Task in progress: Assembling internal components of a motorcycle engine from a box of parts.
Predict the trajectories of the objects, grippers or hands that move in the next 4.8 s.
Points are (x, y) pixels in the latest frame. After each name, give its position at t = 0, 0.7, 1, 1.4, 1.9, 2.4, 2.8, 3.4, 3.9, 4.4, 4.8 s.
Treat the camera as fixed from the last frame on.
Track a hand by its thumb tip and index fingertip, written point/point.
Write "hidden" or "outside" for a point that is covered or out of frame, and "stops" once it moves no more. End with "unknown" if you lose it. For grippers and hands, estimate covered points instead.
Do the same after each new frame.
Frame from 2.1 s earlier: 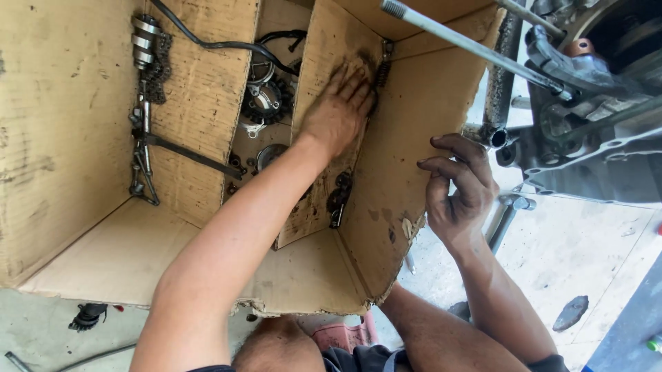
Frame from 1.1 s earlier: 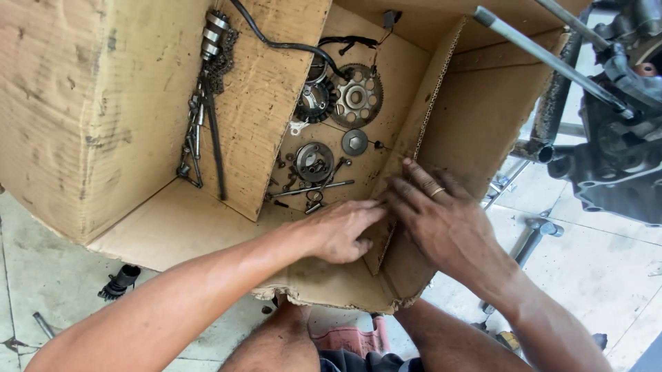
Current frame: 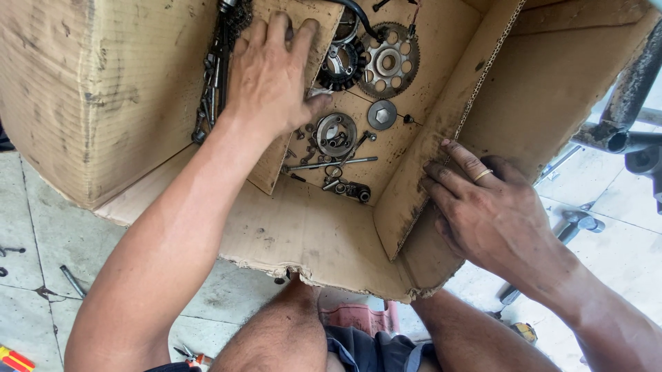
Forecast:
large cardboard box: (316, 124) (316, 127) (319, 126) (324, 127) (317, 116) (293, 113) (279, 115) (280, 114) (270, 117) (266, 113) (273, 109)
round metal clutch hub: (335, 134) (335, 134) (335, 134) (335, 134) (339, 139) (387, 129) (402, 101) (398, 59) (394, 62) stops
left hand: (314, 97)/(307, 18) (242, 84)/(236, 31) (209, 55)/outside (235, 71)/outside (240, 72)/outside (236, 77)/outside (233, 68)/outside (229, 65)/outside (235, 68)/outside (242, 60)/outside (158, 29)/outside
right hand: (434, 214)/(429, 175) (435, 208)/(430, 173) (445, 202)/(427, 174) (426, 186)/(414, 162) (366, 135)/(374, 137) (386, 135)/(400, 143) (401, 96)/(421, 115) (397, 65)/(386, 39) (361, 156)/(365, 155) (341, 145)/(341, 142) (322, 149)/(303, 128)

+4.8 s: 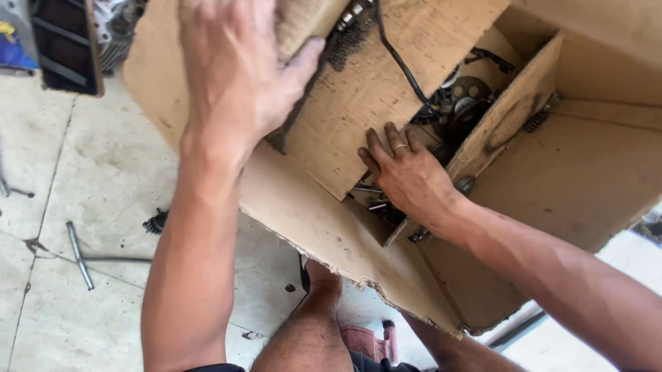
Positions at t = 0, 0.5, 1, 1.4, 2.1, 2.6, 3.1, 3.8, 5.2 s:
large cardboard box: (398, 134) (378, 122) (355, 104) (366, 108) (378, 100) (370, 102) (377, 97) (406, 96) (413, 93)
straight black tensioner rod: (298, 109) (298, 109) (298, 109) (298, 109) (339, 50) (338, 73) (316, 118) (326, 142) (326, 142)
curved black tensioner arm: (395, 57) (395, 57) (395, 57) (395, 57) (395, 57) (395, 57) (395, 57) (360, 32) (352, 114)
left hand: (320, 40)/outside (307, 31)/outside (294, 20)/outside (299, 26)/outside (294, 28)/outside (298, 31)/outside (295, 34)/outside stops
right hand: (387, 174)/(373, 151) (293, 158)/(273, 132) (322, 153)/(297, 134) (321, 155)/(295, 135) (297, 153)/(287, 131) (310, 175)/(303, 133) (313, 155)/(321, 95) (333, 114)/(335, 73) (342, 106)/(342, 107)

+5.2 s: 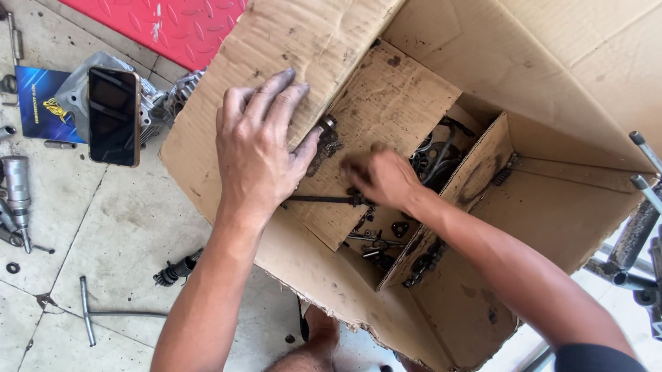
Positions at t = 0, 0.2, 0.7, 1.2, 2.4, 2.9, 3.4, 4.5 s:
large cardboard box: (409, 170) (410, 171) (409, 165) (415, 167) (420, 161) (380, 133) (370, 143) (370, 143)
small dark metal engine part: hidden hidden hidden hidden (374, 83) (415, 224) outside (647, 339)
left hand: (314, 127)/(299, 83) (312, 131)/(302, 86) (320, 128)/(309, 88) (327, 130)/(322, 94) (330, 129)/(331, 90) (303, 123)/(302, 83) (584, 268)/(578, 244) (604, 348)/(594, 317)
right hand: (348, 168)/(348, 168) (372, 120)/(351, 108) (353, 102)/(354, 107) (352, 106)/(351, 114) (365, 95)/(366, 92) (405, 263)/(413, 249) outside (650, 351)/(650, 340)

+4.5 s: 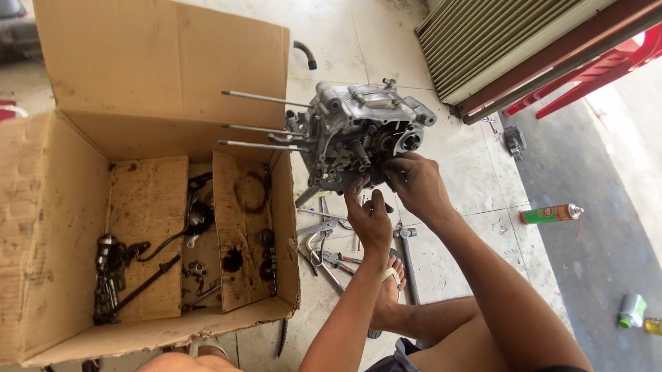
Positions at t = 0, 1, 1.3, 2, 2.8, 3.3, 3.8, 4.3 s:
left hand: (378, 193)/(363, 181) (390, 198)/(367, 171) (389, 195)/(367, 168) (398, 194)/(372, 165) (402, 197)/(374, 163) (387, 189)/(371, 163) (377, 173)/(365, 167) (376, 169)/(367, 166)
right hand: (389, 172)/(383, 167) (390, 170)/(396, 153) (385, 177)/(389, 159) (381, 181)/(388, 172) (391, 186)/(387, 172) (388, 189)/(389, 172) (387, 188)/(384, 168) (385, 180)/(380, 166)

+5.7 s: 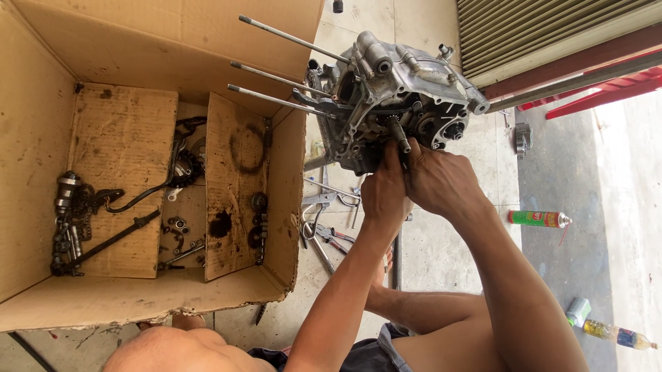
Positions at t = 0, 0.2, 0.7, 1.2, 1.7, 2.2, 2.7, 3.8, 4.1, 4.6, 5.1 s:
left hand: (403, 181)/(395, 148) (403, 180)/(396, 147) (401, 180)/(392, 144) (398, 180)/(388, 143) (400, 178)/(391, 144) (403, 175)/(394, 150) (404, 176)/(397, 154) (412, 166)/(399, 144) (408, 168)/(397, 151) stops
right hand: (416, 173)/(413, 156) (418, 173)/(414, 157) (422, 171)/(413, 156) (425, 171)/(413, 157) (418, 177)/(414, 159) (410, 179)/(413, 153) (413, 176)/(411, 146) (423, 170)/(439, 178) (420, 170)/(434, 180) (418, 173)/(432, 178) (414, 171)/(430, 175)

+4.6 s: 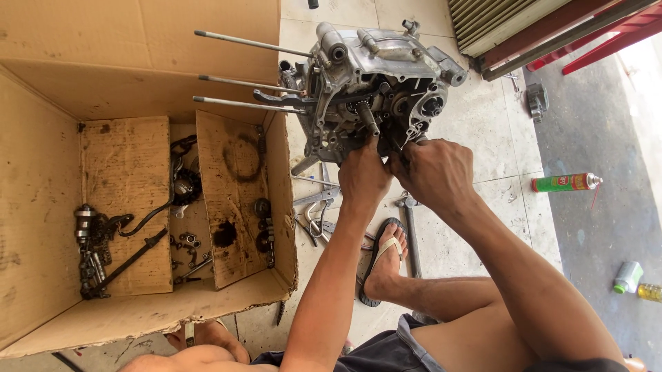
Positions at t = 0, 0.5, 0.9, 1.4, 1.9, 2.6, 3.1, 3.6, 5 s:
large cardboard box: (155, 181) (155, 181) (155, 181) (155, 181) (155, 181) (155, 181) (155, 181) (187, 178) (186, 175)
small dark metal engine part: (390, 141) (391, 143) (390, 143) (386, 143) (404, 128) (422, 124) hidden hidden hidden
left hand: (391, 161)/(380, 141) (389, 163)/(384, 146) (390, 161)/(384, 142) (389, 162)/(382, 146) (404, 154)/(403, 128) (413, 160)/(412, 128) (240, 156)/(243, 161) (220, 220)/(227, 223) (172, 227)/(174, 235)
right hand: (403, 165)/(419, 168) (397, 163)/(415, 165) (402, 163)/(416, 165) (391, 168)/(389, 135) (408, 153)/(398, 118) (429, 151)/(429, 119) (358, 205)/(357, 184) (270, 231)/(269, 230) (254, 221)/(260, 226)

